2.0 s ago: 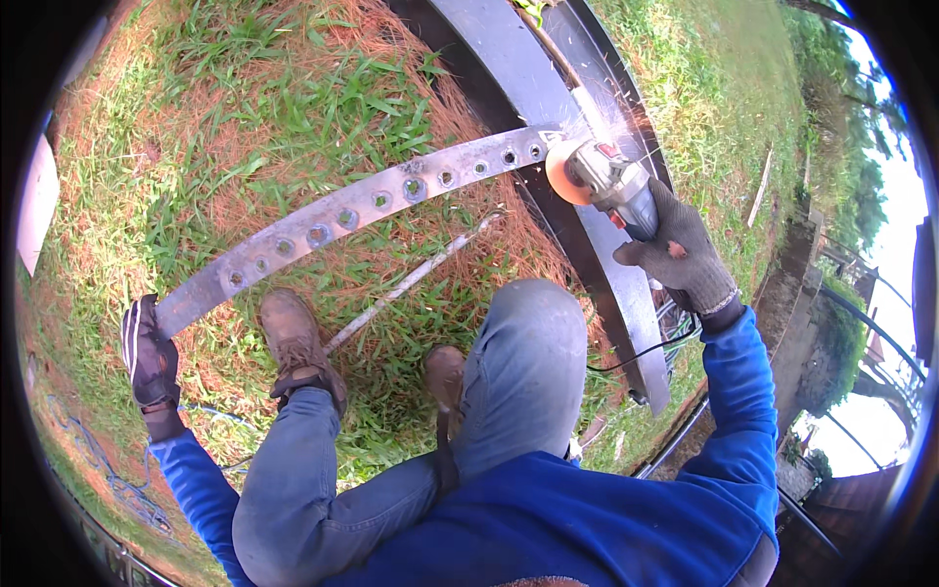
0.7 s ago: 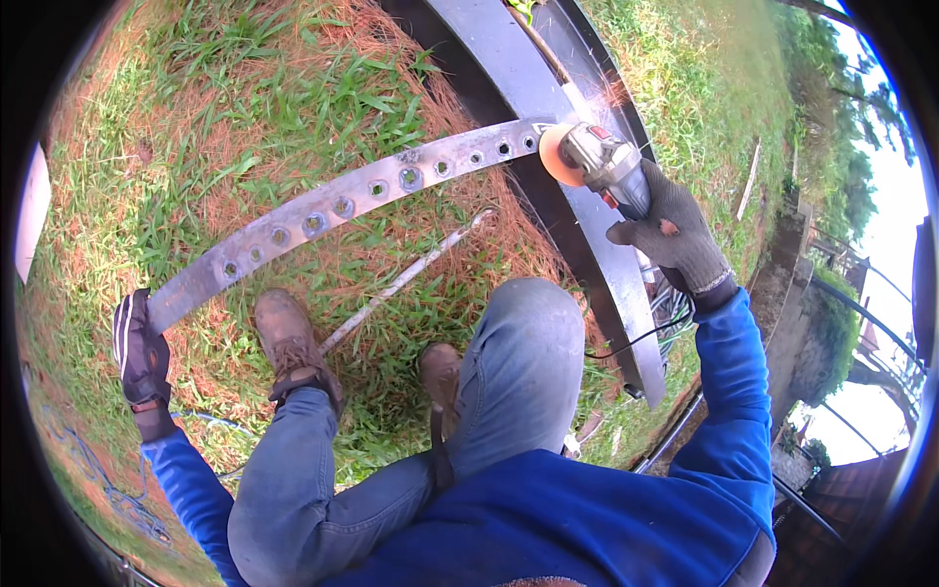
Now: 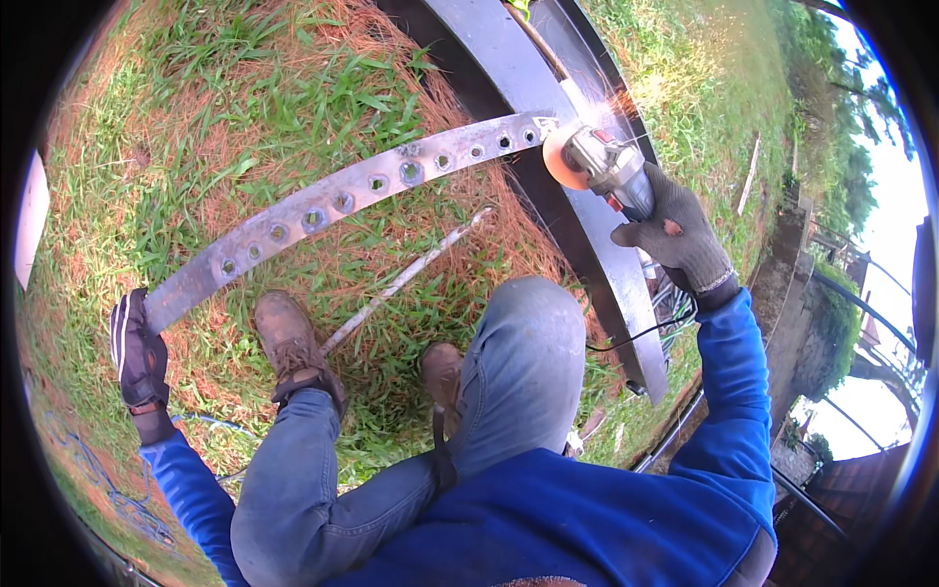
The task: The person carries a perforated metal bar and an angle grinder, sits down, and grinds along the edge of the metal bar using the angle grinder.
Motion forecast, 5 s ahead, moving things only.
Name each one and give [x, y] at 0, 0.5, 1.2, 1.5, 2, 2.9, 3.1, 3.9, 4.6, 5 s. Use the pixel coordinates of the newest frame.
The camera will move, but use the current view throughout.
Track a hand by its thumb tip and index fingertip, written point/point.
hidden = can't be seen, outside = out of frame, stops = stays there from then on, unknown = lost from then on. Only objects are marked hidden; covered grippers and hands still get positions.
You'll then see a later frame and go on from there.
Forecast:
perforated metal bar: [370, 179] [369, 172] [376, 167] [377, 163] [377, 161] [371, 166] [369, 166] [368, 162] stops
angle grinder with orange disc: [613, 170] [610, 164] [598, 173] [585, 167] [592, 171] [603, 165] [594, 160] [608, 160] [617, 153] [602, 152]
left hand: [140, 319]/[140, 289] [137, 310]/[137, 285] [140, 313]/[143, 279] [144, 313]/[145, 276] [141, 310]/[144, 277] [140, 307]/[143, 271] [141, 310]/[142, 275] [140, 300]/[143, 269] stops
right hand: [618, 235]/[628, 176] [609, 231]/[623, 170] [593, 237]/[608, 174] [583, 232]/[596, 167] [591, 237]/[602, 174] [596, 230]/[611, 171] [591, 225]/[604, 167] [601, 222]/[620, 172] [611, 215]/[631, 165] [605, 212]/[627, 166]

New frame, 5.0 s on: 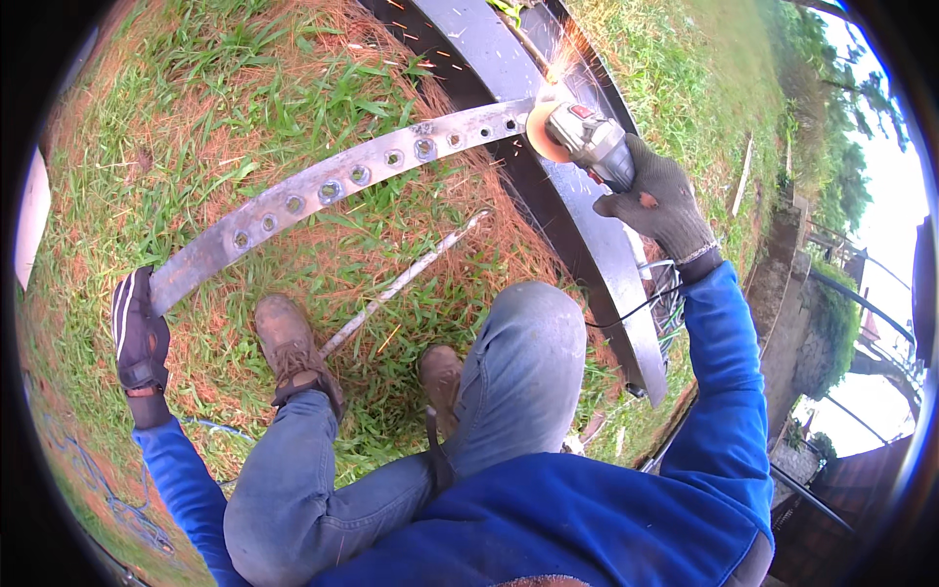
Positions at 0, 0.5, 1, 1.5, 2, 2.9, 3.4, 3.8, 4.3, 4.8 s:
left hand: [145, 295]/[145, 264] [144, 297]/[148, 260] [146, 292]/[149, 259] [153, 287]/[156, 255] [152, 288]/[156, 258] [156, 289]/[160, 256] [156, 284]/[161, 254] [157, 287]/[161, 254] [159, 286]/[161, 254] [200, 279]/[200, 263]
right hand: [603, 205]/[623, 160] [611, 209]/[626, 164] [604, 210]/[618, 166] [598, 218]/[599, 157] [598, 214]/[606, 163] [593, 210]/[602, 167] [595, 209]/[605, 168] stops

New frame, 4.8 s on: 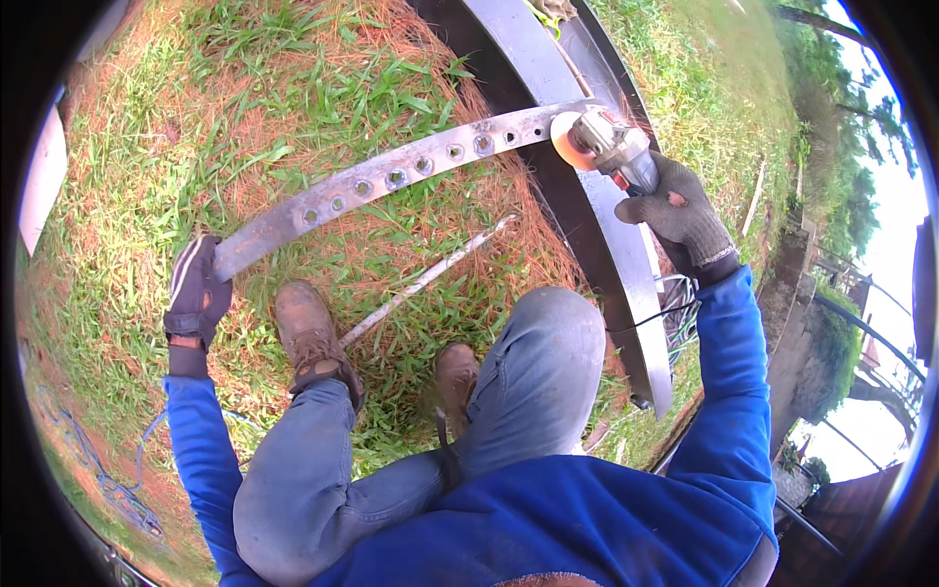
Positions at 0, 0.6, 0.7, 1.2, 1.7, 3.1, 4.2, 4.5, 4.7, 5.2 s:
perforated metal bar: [417, 160] [498, 153] [500, 150] [516, 143] stops
angle grinder with orange disc: [622, 154] [655, 220] [654, 229] [648, 243] [664, 201] [621, 154] [617, 154] [587, 170] [591, 186] [587, 185]
left hand: [219, 265]/[219, 248] [337, 255]/[339, 226] [337, 256]/[343, 235] [324, 274]/[321, 243] [649, 262]/[649, 245] [637, 209]/[630, 202] [626, 217]/[618, 212] [610, 226]/[601, 219] stops
right hand: [624, 211]/[629, 176] [632, 264]/[642, 229] [634, 272]/[645, 238] [613, 285]/[630, 248] [644, 243]/[654, 217] [586, 228]/[619, 193] [578, 231]/[607, 193] [563, 247]/[599, 208] [572, 248]/[606, 213] [568, 247]/[606, 207]

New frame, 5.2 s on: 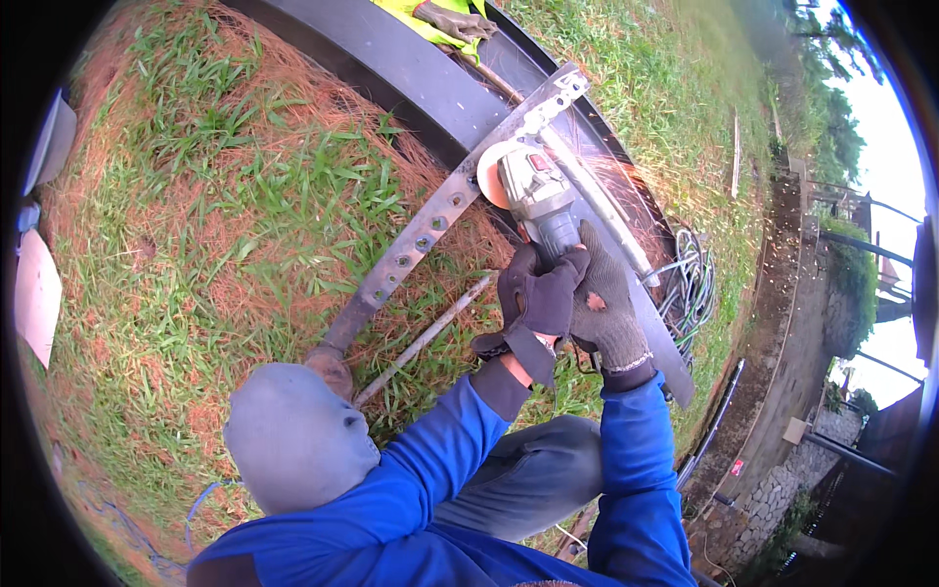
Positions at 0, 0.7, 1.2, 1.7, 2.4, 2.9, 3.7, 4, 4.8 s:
angle grinder with orange disc: [543, 205] [548, 182] [538, 205] [527, 215] [526, 223] [529, 221] [523, 210] [528, 220] [545, 201]
left hand: [575, 244]/[570, 239] [578, 240]/[573, 234] [574, 247]/[569, 238] [564, 260]/[557, 256] [564, 260]/[557, 254] [569, 257]/[563, 252] [567, 256]/[562, 249] [571, 261]/[567, 257] [576, 256]/[575, 248]
right hand: [536, 276]/[570, 222] [535, 275]/[571, 212] [536, 271]/[568, 222] [530, 289]/[560, 237] [532, 291]/[556, 249] [537, 285]/[563, 241] [531, 278]/[553, 243] [538, 283]/[560, 252] [544, 280]/[562, 238]

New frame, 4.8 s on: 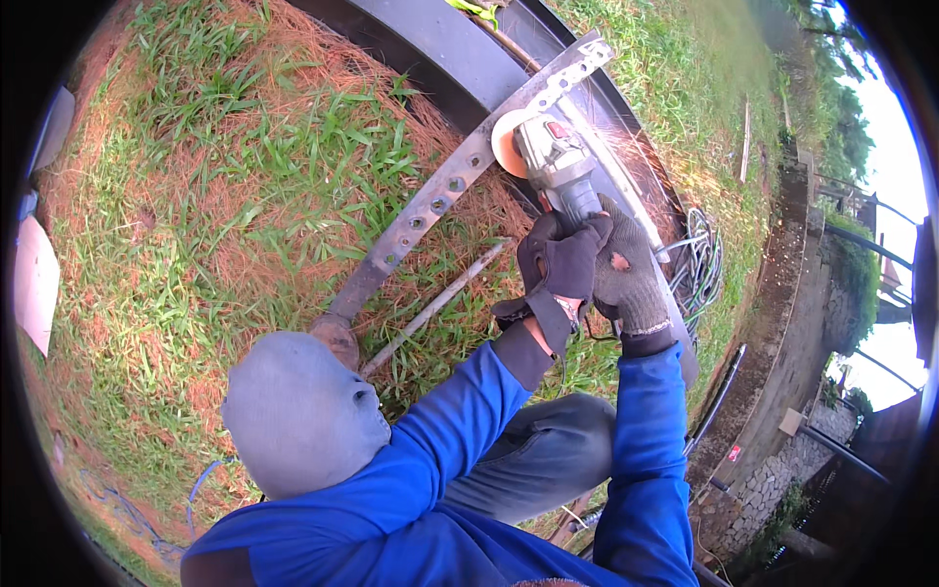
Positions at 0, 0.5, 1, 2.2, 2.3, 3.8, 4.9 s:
angle grinder with orange disc: [562, 170] [543, 182] [526, 190] [522, 202] [523, 201] [521, 194] [511, 197]
left hand: [592, 227]/[590, 219] [579, 227]/[574, 216] [569, 241]/[568, 226] [557, 248]/[556, 235] [555, 247]/[554, 234] [561, 237]/[554, 227] [548, 242]/[536, 223]
right hand: [559, 249]/[577, 209] [548, 245]/[569, 215] [546, 253]/[566, 226] [544, 258]/[563, 222] [544, 257]/[563, 221] [539, 252]/[559, 221] [537, 247]/[554, 213]

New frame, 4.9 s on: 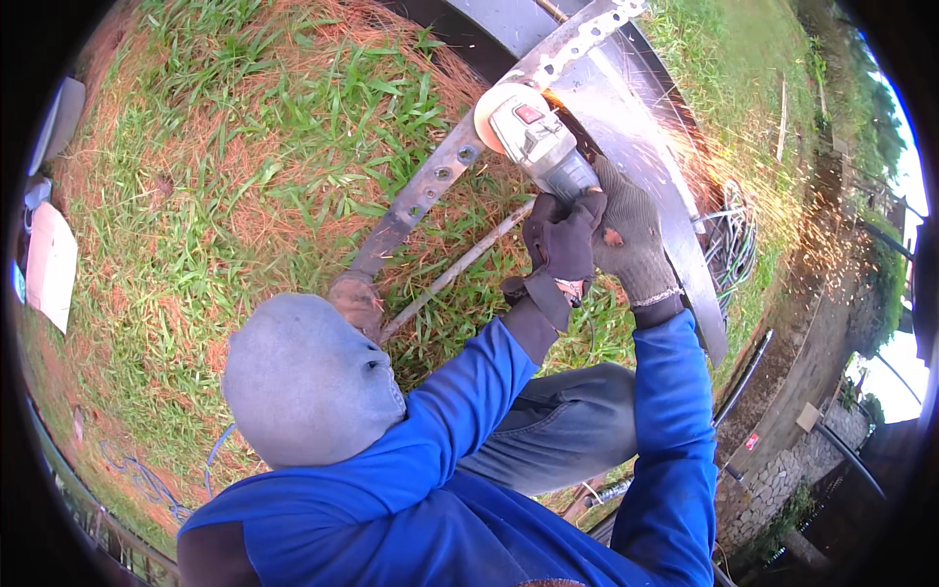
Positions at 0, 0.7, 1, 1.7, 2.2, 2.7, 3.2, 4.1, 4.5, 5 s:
angle grinder with orange disc: [547, 150] [550, 145] [565, 150] [555, 138] [573, 151] [561, 151] [560, 138] [566, 153] [569, 133] [573, 152]
left hand: [586, 198]/[574, 178] [587, 192]/[586, 181] [602, 203]/[598, 192] [592, 189]/[595, 174] [607, 200]/[606, 190] [601, 193]/[604, 182] [602, 186]/[604, 177] [609, 194]/[608, 184] [611, 177]/[610, 166] [616, 194]/[615, 187]
right hand: [575, 202]/[592, 168] [576, 201]/[595, 175] [583, 210]/[599, 182] [576, 203]/[592, 179] [584, 215]/[607, 186] [577, 213]/[598, 185] [577, 207]/[596, 180] [578, 213]/[597, 187] [580, 200]/[595, 172] [592, 204]/[605, 182]

